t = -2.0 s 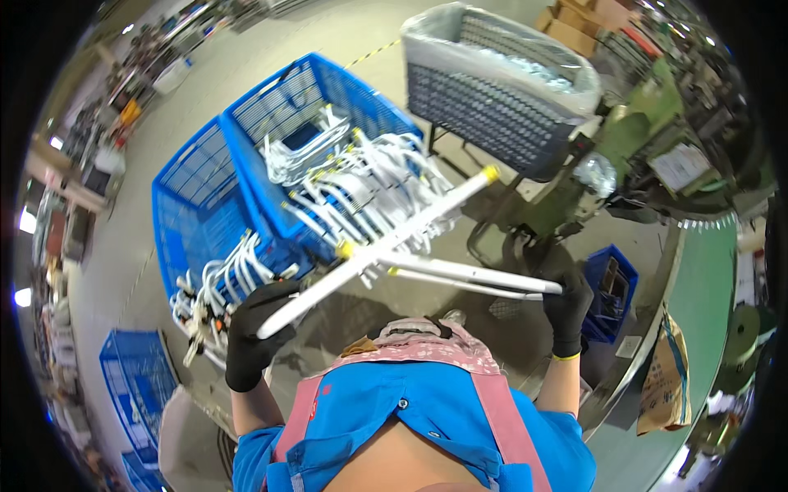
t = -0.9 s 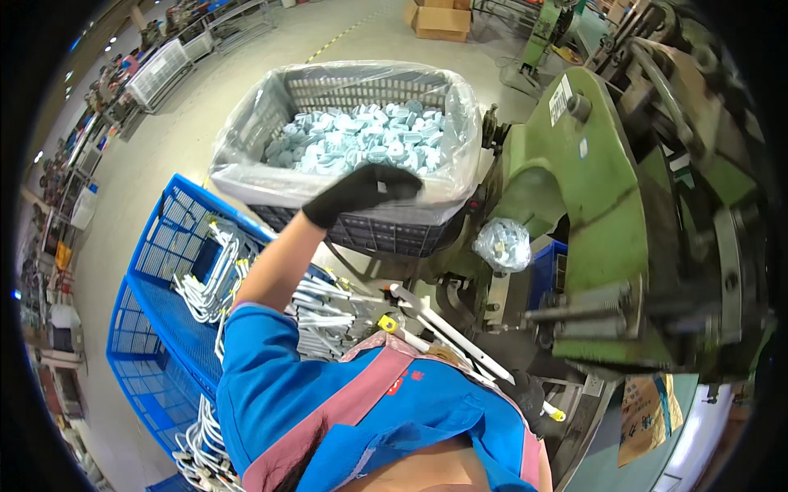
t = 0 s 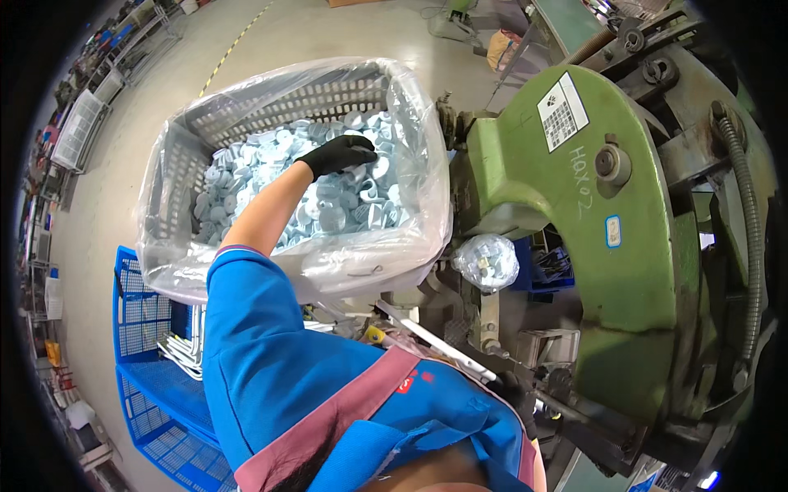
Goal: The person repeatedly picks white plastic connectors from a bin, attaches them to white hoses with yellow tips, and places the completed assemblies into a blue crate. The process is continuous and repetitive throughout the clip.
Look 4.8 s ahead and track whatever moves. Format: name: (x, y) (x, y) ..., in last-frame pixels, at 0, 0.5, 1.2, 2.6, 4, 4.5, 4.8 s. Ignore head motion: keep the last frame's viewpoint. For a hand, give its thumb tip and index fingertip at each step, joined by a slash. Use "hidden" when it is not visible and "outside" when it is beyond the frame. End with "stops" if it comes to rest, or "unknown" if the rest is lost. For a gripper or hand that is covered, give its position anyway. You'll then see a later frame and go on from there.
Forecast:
white tube frame with yellow tips: (437, 344) (426, 342) (479, 387) (474, 356) (479, 346) (487, 343) (491, 345)
pale round plastic connector: (367, 157) (358, 177) (498, 360) (507, 362) stops
left hand: (378, 160)/(379, 154) (374, 193)/(378, 168) (506, 356)/(494, 336) (422, 362)/(411, 343) (403, 347)/(396, 330) stops
right hand: (489, 389)/(493, 379) (483, 378)/(479, 365) (536, 391)/(529, 386) (533, 345)/(532, 340) (530, 363)/(529, 354) (532, 360)/(533, 351) (527, 381)/(530, 355)

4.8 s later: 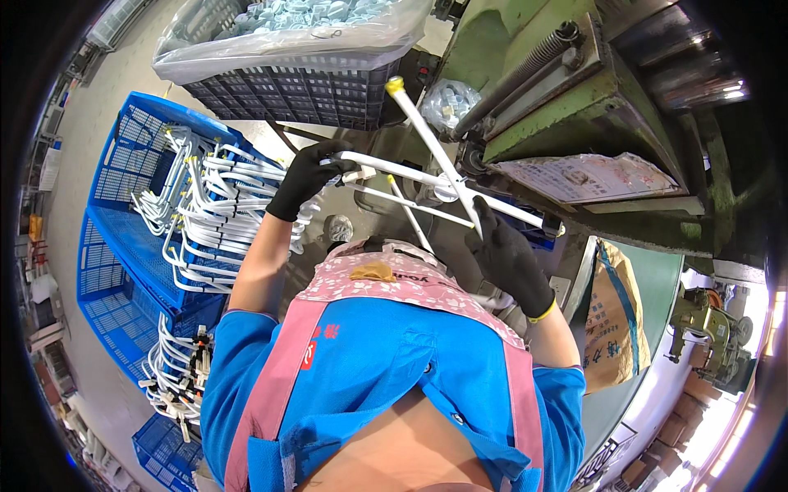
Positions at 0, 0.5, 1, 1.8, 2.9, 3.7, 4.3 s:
pale round plastic connector: hidden hidden (392, 233) (418, 218) (439, 177) (448, 192) (453, 192)
left hand: (347, 167)/(349, 153) (351, 162)/(350, 148) (401, 219)/(407, 224) (416, 206)/(432, 209) (407, 179)/(413, 138) (386, 162)/(399, 144) (388, 153)/(403, 143)
right hand: (470, 242)/(479, 199) (455, 241)/(467, 202) (464, 225)/(495, 188) (458, 221)/(488, 187) (468, 218)/(483, 201) (481, 218)/(497, 212) (482, 219)/(495, 212)

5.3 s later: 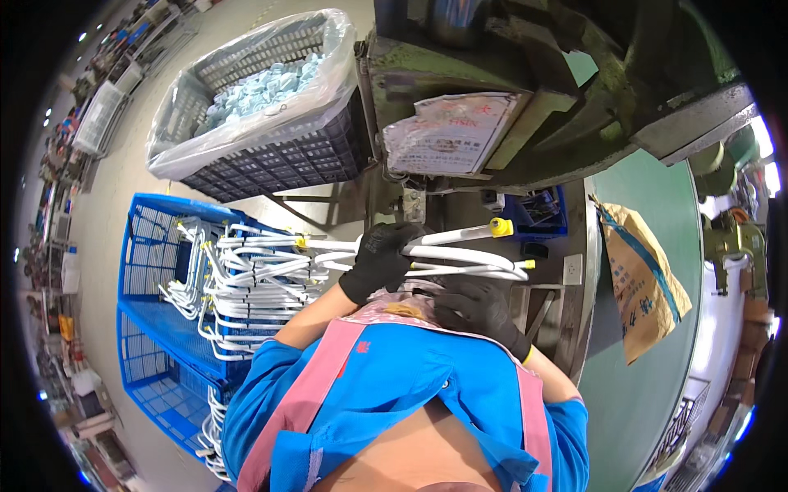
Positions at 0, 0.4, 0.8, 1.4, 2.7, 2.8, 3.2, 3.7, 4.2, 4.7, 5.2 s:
white tube frame with yellow tips: (425, 250) (446, 288) (403, 270) (392, 244) (373, 232) (373, 233) (375, 239) (402, 243) (419, 241) (399, 215) (397, 214)
pale round plastic connector: hidden hidden hidden hidden hidden (292, 78) (296, 75) (412, 199) (418, 203) stops
left hand: (414, 256)/(424, 231) (354, 273)/(353, 254) (306, 249)/(298, 242) (276, 98)/(275, 96) (296, 98)/(296, 93) (295, 96)/(296, 91) (296, 80)/(297, 63) (411, 212)/(415, 188) (396, 224)/(391, 197) (334, 216)/(333, 202) (335, 212)/(336, 197)
right hand: (444, 307)/(443, 297) (495, 300)/(498, 288) (488, 297)/(492, 279) (441, 281)/(451, 265) (414, 282)/(420, 269) (414, 281)/(419, 269) (413, 271)/(419, 256) (432, 258)/(430, 245) (453, 252)/(449, 232) (451, 226)/(447, 204) (456, 224)/(448, 203)

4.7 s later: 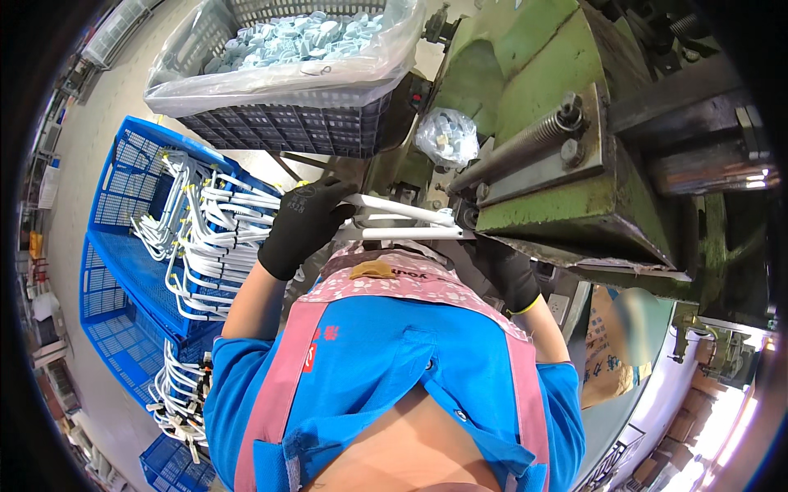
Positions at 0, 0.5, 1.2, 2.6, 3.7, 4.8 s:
white tube frame with yellow tips: (419, 223) (416, 220) (416, 218) (424, 211) (426, 209) (432, 209)
pale round plastic connector: hidden hidden hidden (429, 296) (443, 214) (449, 216)
left hand: (352, 209)/(354, 192) (353, 203)/(357, 186) (353, 200)/(355, 176) (439, 313)/(438, 278) (374, 182)/(376, 174) (383, 177)/(384, 169)
right hand: (463, 244)/(466, 221) (468, 243)/(467, 220) (473, 240)/(477, 222) (472, 236)/(477, 216) (467, 238)/(480, 215) (475, 234)/(483, 220)

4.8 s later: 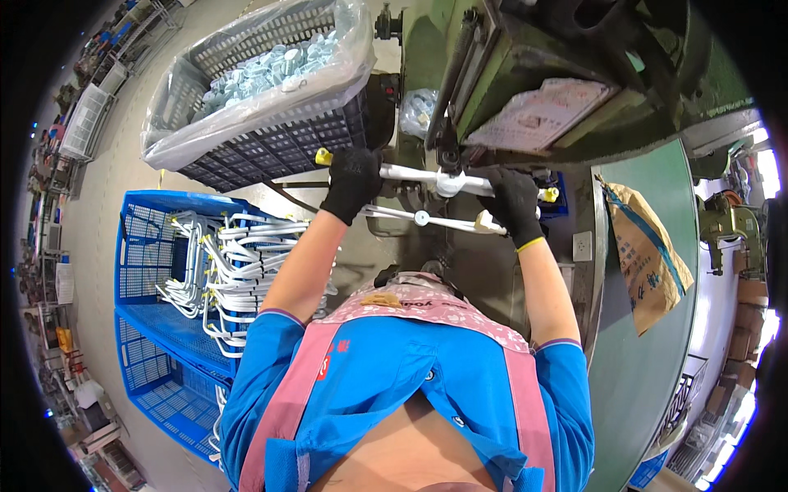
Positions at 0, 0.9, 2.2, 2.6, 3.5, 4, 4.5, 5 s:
white tube frame with yellow tips: (433, 181) (407, 320) outside outside outside (414, 485) outside outside
pale round plastic connector: (421, 218) hidden hidden outside hidden hidden hidden hidden
pale round plastic connector: (451, 182) (438, 316) outside outside hidden hidden hidden hidden
left hand: (381, 166)/(379, 159) (356, 326)/(338, 313) outside outside outside (459, 482)/(456, 485) outside (432, 472)/(427, 481)
right hand: (480, 192)/(482, 176) (462, 316)/(453, 314) outside outside outside outside outside outside

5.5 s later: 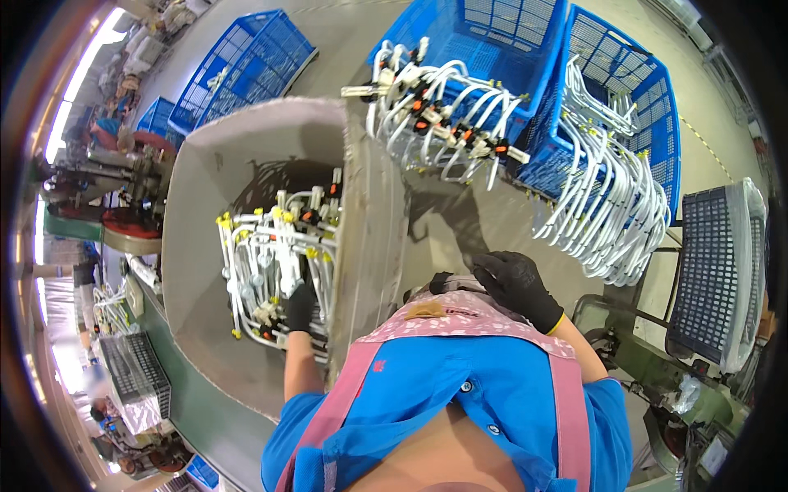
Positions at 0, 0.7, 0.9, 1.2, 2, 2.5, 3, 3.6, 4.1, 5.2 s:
white tube frame with yellow tips: (281, 264) (270, 217) (270, 217) (270, 217) (270, 217) (270, 217) hidden hidden hidden hidden
white bent tube with black-orange clip: (474, 138) (474, 138) (477, 134) (481, 145) (486, 156) (495, 122) (482, 110) (479, 116) (451, 116) (654, 402)
white bent tube with yellow tips: hidden (576, 184) (576, 184) (576, 184) (576, 184) (576, 184) (569, 190) (556, 183) (592, 182) (599, 408)
left hand: (307, 289)/(307, 291) (490, 135)/(491, 137) (484, 137)/(483, 140) (491, 148)/(488, 155) (500, 161)/(487, 161) (504, 105)/(506, 111) (497, 90)/(508, 111) (505, 108)/(504, 129) (476, 109)/(474, 116) (661, 344)/(667, 349)
right hand: (480, 275)/(478, 263) (585, 219)/(586, 213) (596, 212)/(598, 209) (590, 229)/(591, 230) (624, 231)/(625, 230) (618, 218)/(618, 216) (572, 205)/(576, 209) (558, 189)/(563, 194) (594, 199)/(588, 209) (596, 469)/(588, 474)

